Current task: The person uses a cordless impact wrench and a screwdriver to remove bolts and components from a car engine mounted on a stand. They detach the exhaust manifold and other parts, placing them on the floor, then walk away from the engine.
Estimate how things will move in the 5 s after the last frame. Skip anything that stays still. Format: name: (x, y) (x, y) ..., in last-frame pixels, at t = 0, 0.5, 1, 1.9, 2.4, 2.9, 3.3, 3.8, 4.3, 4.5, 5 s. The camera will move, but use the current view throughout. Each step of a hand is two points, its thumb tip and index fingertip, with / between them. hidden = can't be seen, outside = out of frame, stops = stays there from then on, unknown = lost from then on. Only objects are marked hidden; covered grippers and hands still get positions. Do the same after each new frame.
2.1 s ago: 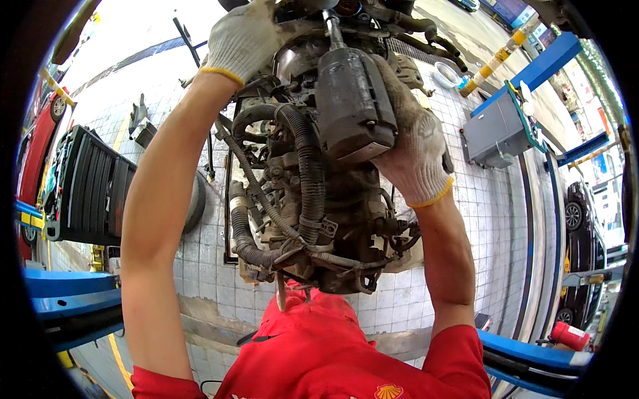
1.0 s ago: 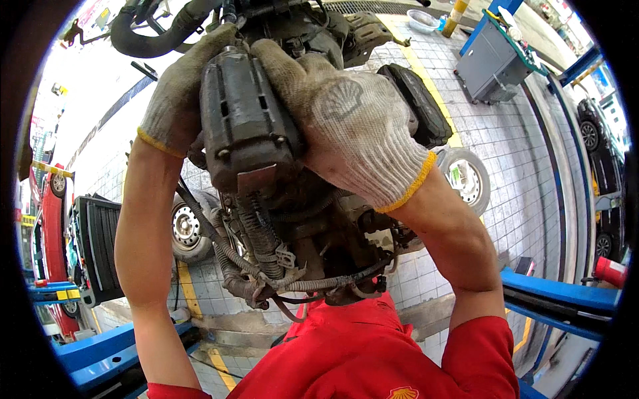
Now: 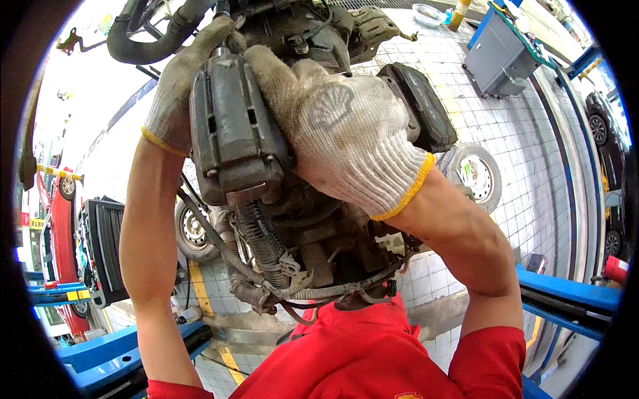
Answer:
cordless impact wrench with socket extension: (236, 125) (254, 112) (281, 106) (282, 84) (310, 71) (351, 161) outside outside (364, 381) (349, 369) (327, 359)
left hand: (216, 26)/(232, 33) (227, 9)/(236, 18) (237, 8)/(235, 17) (239, 1)/(238, 4) outside/(225, 16) (225, 18)/(206, 44) (185, 94)/(203, 175) (203, 330)/(222, 336) (262, 276)/(263, 273) (276, 258)/(275, 255) (292, 236)/(295, 238)
right hand: (281, 113)/(274, 70) (283, 139)/(273, 48) (290, 142)/(279, 41) (294, 127)/(275, 37) (333, 106)/(342, 53) (343, 232)/(312, 99) (425, 365)/(461, 323) outside/(407, 385) (355, 382)/(354, 363) (342, 373)/(340, 360) (319, 362)/(320, 354)

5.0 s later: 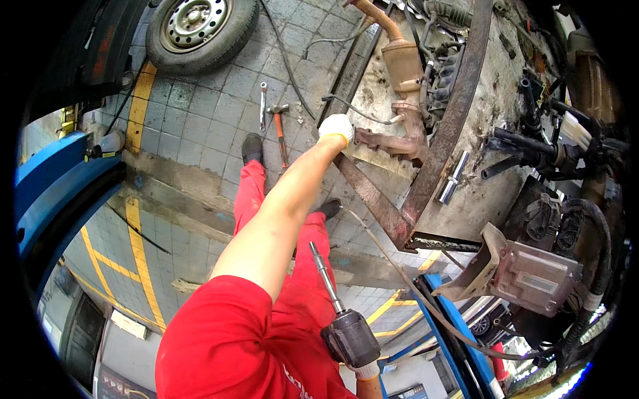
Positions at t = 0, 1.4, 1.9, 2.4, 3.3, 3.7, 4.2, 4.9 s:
cordless impact wrench with socket extension: (349, 335) (153, 324) (99, 39) hidden hidden hidden hidden hidden
left hand: (346, 123)/(344, 126) (104, 66)/(96, 89) unknown
right hand: (340, 337)/(334, 320) (181, 306)/(162, 245) (254, 67)/(241, 63) unknown

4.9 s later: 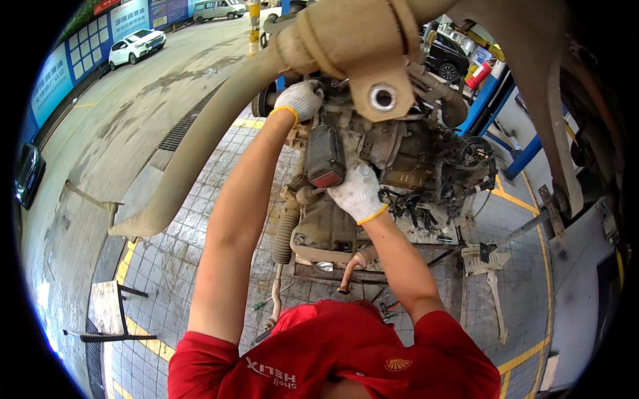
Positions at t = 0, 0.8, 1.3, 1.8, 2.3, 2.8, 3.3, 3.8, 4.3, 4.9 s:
cordless impact wrench with socket extension: (326, 155) (323, 187) (308, 148) (295, 152) (296, 143) (292, 147) (299, 146) (298, 142) (305, 187) (330, 201)
left hand: (318, 94)/(316, 87) (296, 75)/(300, 77) (297, 108)/(300, 126) (299, 114)/(305, 120) (298, 108)/(307, 114) (294, 111)/(302, 117) (297, 92)/(293, 90) (303, 78)/(296, 78) (296, 89)/(296, 97) (300, 155)/(306, 155)
right hand: (325, 184)/(345, 133) (314, 203)/(336, 153) (317, 174)/(332, 123) (310, 179)/(317, 132) (306, 169)/(320, 122) (299, 183)/(313, 167) (298, 178)/(324, 124) (305, 169)/(317, 134) (307, 219)/(323, 156) (330, 225)/(345, 170)

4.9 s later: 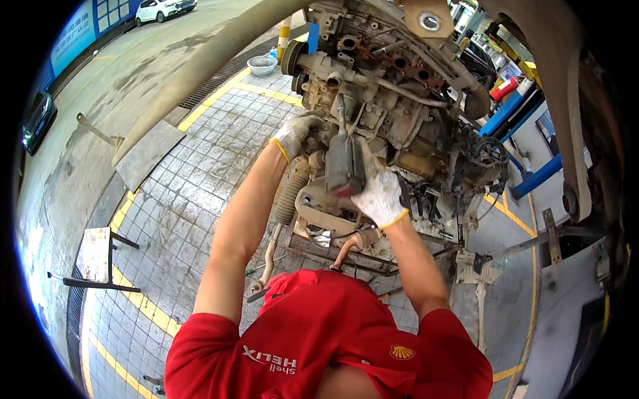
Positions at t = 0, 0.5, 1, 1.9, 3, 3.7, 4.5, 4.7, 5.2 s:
cordless impact wrench with socket extension: (344, 165) (333, 140) (330, 147) (329, 142) (321, 146) (326, 149) (329, 166) (351, 148) (342, 136)
left hand: (320, 118)/(327, 120) (339, 107)/(344, 117) (334, 112)/(341, 117) (333, 102)/(341, 108) (329, 91)/(338, 93) (335, 89)/(341, 95) (305, 101)/(312, 105) (326, 101)/(335, 108) (341, 96)/(349, 99)
right hand: (339, 189)/(365, 136) (340, 166)/(357, 118) (338, 168)/(352, 119) (335, 165)/(352, 120) (328, 167)/(346, 121) (332, 176)/(351, 128) (329, 188)/(333, 146) (336, 165)/(343, 127) (337, 153)/(341, 119)

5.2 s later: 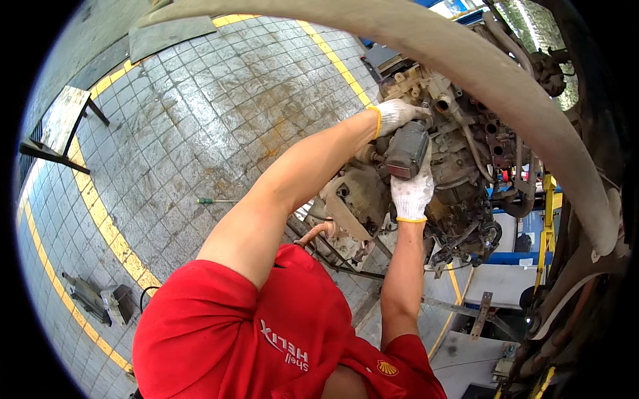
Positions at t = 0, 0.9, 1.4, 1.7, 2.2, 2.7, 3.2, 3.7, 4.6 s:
cordless impact wrench with socket extension: (406, 150) (410, 149) (404, 143) (400, 150) (400, 157) (394, 195) (437, 318) (391, 334) (370, 338)
left hand: (427, 114)/(428, 119) (427, 115)/(431, 118) (423, 108)/(429, 110) (421, 99)/(426, 98) (422, 97)/(422, 95) (426, 97)/(419, 99) (427, 210)/(426, 208) (343, 249)/(347, 252) (356, 274)/(352, 273)
right hand: (395, 165)/(424, 141) (399, 165)/(427, 140) (393, 160)/(426, 134) (391, 163)/(427, 136) (397, 169)/(430, 139) (380, 224)/(432, 179) (436, 294)/(427, 290) (382, 328)/(377, 318) (358, 341)/(362, 331)

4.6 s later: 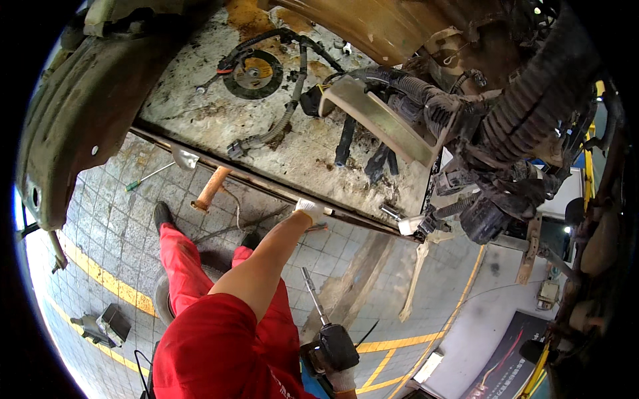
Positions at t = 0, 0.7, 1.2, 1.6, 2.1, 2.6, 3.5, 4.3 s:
cordless impact wrench with socket extension: (335, 345) (328, 334) (244, 320) (154, 299) (93, 278) (107, 290) (104, 294) (104, 294)
left hand: (326, 216)/(323, 214) (282, 220)/(293, 203) (229, 343)/(223, 301) (149, 317)/(129, 285) (98, 280)/(92, 284) (113, 298)/(109, 302) (107, 312)/(96, 309) (96, 313)/(93, 311)
right hand: (317, 350)/(321, 333) (316, 346)/(320, 331) (255, 327)/(239, 297) (163, 292)/(137, 257) (124, 265)/(131, 254) (128, 230)/(135, 222) (132, 192)/(137, 193) (136, 196)/(143, 196)

